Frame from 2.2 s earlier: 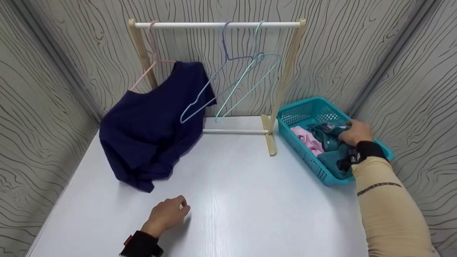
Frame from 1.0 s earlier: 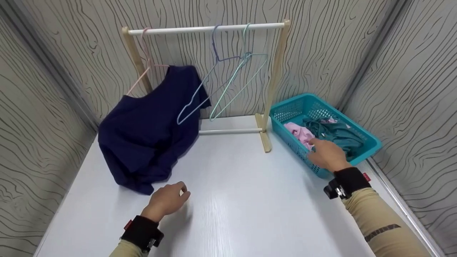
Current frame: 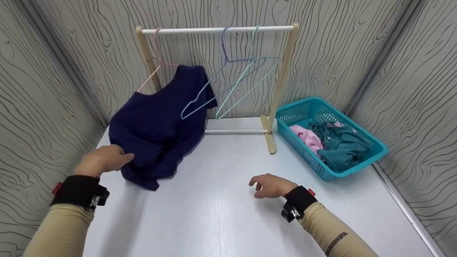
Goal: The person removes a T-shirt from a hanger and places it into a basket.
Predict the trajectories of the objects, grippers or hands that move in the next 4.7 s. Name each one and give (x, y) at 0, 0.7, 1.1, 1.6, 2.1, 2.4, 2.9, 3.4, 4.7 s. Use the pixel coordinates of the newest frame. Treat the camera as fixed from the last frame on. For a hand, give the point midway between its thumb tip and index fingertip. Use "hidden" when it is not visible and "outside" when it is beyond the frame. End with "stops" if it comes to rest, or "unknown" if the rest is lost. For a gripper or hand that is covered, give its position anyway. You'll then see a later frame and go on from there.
navy blue T-shirt: (159, 128) (164, 128) (171, 128) (175, 128) (166, 124) (155, 132) (144, 154) (143, 168) (234, 172)
pink hanger: (161, 69) (162, 68) (168, 68) (175, 68) (167, 59) (155, 65) (149, 104) (162, 145) (250, 137)
right hand: (259, 197) (260, 200) (261, 200) (262, 201) (263, 201) (262, 201) (262, 202) (263, 199) (277, 155)

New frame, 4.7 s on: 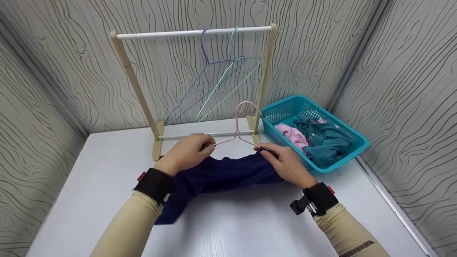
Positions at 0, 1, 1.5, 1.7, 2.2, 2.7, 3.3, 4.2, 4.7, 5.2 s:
navy blue T-shirt: (221, 175) (224, 176) (224, 179) (222, 182) (220, 187) (219, 190) (215, 196) (206, 193) stops
pink hanger: (236, 138) (205, 149) (204, 148) (206, 148) (214, 146) (233, 140) (223, 144) (131, 143) (136, 92) (153, 76)
left hand: (220, 153) (211, 159) (208, 159) (212, 158) (219, 154) (237, 149) (228, 151) (141, 143) (141, 90) (152, 65)
right hand: (263, 155) (279, 160) (277, 166) (271, 170) (250, 189) (239, 207) (245, 205) (252, 199) (254, 199) (258, 201)

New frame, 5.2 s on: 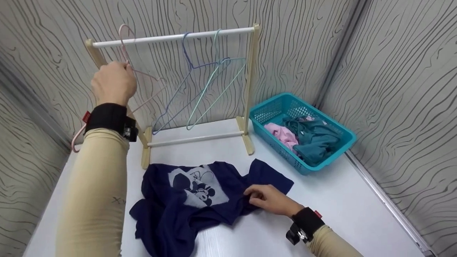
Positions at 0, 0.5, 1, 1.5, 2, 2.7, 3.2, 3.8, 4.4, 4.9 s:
navy blue T-shirt: (199, 198) (199, 198) (199, 198) (199, 198) (199, 201) (193, 200) (198, 202) (216, 205) (243, 194) (275, 133)
pink hanger: (136, 84) (146, 85) (154, 85) stops
left hand: (134, 74) (149, 81) (152, 97) (124, 128) (131, 180) (151, 201) (154, 202) (158, 203) (161, 201) (163, 204)
right hand: (253, 203) (255, 204) (252, 206) (249, 206) (218, 195) (201, 205) (208, 199) (230, 195) (258, 170) (294, 108)

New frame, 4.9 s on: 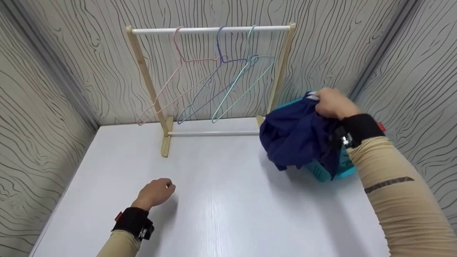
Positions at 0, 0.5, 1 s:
navy blue T-shirt: (298, 136) (331, 115) hidden
right hand: (321, 112) (354, 98) unknown

